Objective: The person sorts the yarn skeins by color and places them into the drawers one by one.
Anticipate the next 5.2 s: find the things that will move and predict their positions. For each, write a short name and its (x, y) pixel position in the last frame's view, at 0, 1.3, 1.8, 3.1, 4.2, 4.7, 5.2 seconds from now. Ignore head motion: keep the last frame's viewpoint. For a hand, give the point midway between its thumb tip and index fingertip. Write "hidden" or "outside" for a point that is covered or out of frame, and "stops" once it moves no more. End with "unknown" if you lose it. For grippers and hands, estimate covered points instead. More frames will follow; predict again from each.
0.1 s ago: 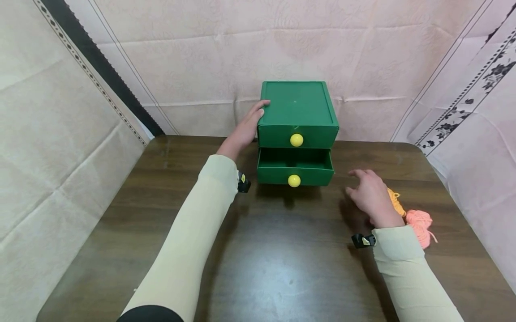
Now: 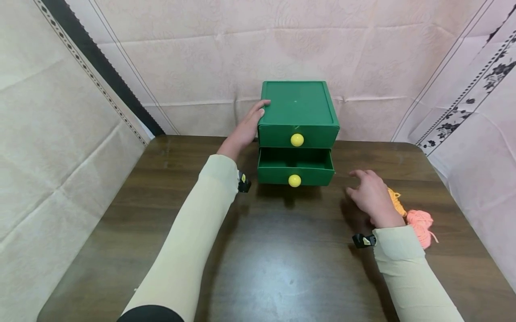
small orange yarn skein: hidden (360, 193) (357, 193) (356, 180) (354, 174) (353, 172) (350, 171)
right hand: (347, 182) (352, 193) (351, 193) (350, 179) (349, 173) (348, 171) (344, 169)

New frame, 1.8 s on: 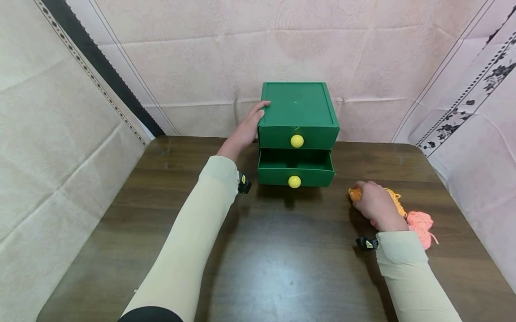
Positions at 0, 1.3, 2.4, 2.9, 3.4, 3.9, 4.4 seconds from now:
small orange yarn skein: (357, 194) (356, 181) (354, 175) (352, 173) (350, 172) (346, 170) (343, 167)
right hand: (351, 194) (350, 180) (349, 174) (348, 172) (344, 170) (340, 169) (338, 167)

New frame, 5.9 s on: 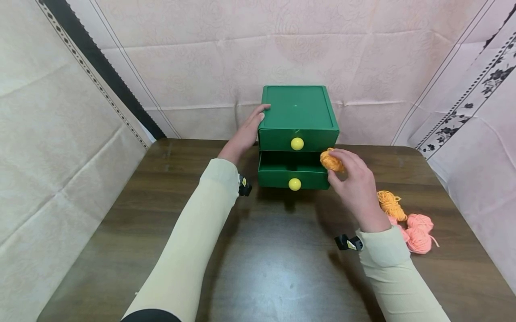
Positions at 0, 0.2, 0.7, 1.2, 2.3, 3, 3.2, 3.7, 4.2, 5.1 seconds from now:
small orange yarn skein: (331, 161) (329, 161) (303, 166) stops
right hand: (328, 162) (326, 163) (324, 163) (328, 164) (342, 169) (347, 171) (348, 172) (352, 175) (356, 177) (361, 180)

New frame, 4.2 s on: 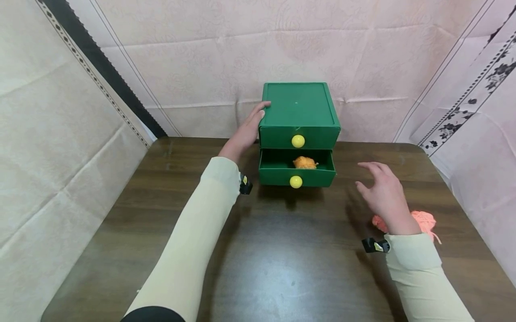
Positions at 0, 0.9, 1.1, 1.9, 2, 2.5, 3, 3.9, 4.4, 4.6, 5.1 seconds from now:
loose orange yarn skein: (396, 203) (396, 203) (396, 203) (396, 203) (396, 203) (396, 203) (387, 193) (383, 196) (382, 191) (381, 188) (381, 180)
right hand: (357, 175) (362, 178) (364, 180) (371, 184) (372, 185) (377, 187) (382, 193) (382, 198) (381, 193) (381, 190) (378, 182)

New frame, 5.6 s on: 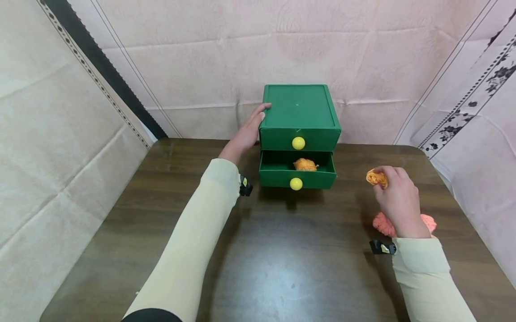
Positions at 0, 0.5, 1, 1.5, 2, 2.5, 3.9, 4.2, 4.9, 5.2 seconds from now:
loose orange yarn skein: (377, 179) (372, 175) (366, 171) (360, 166) (353, 163) (346, 160) (323, 159) (319, 159) (307, 162) (303, 162)
right hand: (375, 179) (369, 175) (362, 170) (358, 166) (350, 163) (343, 160) (322, 161) (319, 161) (306, 163) (302, 163)

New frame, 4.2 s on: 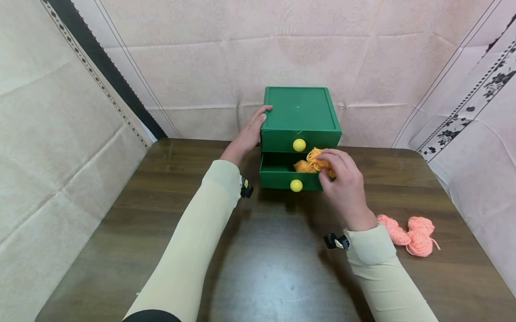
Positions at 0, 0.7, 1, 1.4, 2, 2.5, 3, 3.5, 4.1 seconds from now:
loose orange yarn skein: (320, 161) (307, 164) (303, 163) (297, 165) (283, 165) stops
right hand: (319, 163) (307, 165) (303, 165) (298, 167) (297, 170) (298, 179) (295, 186) (293, 189) (292, 190)

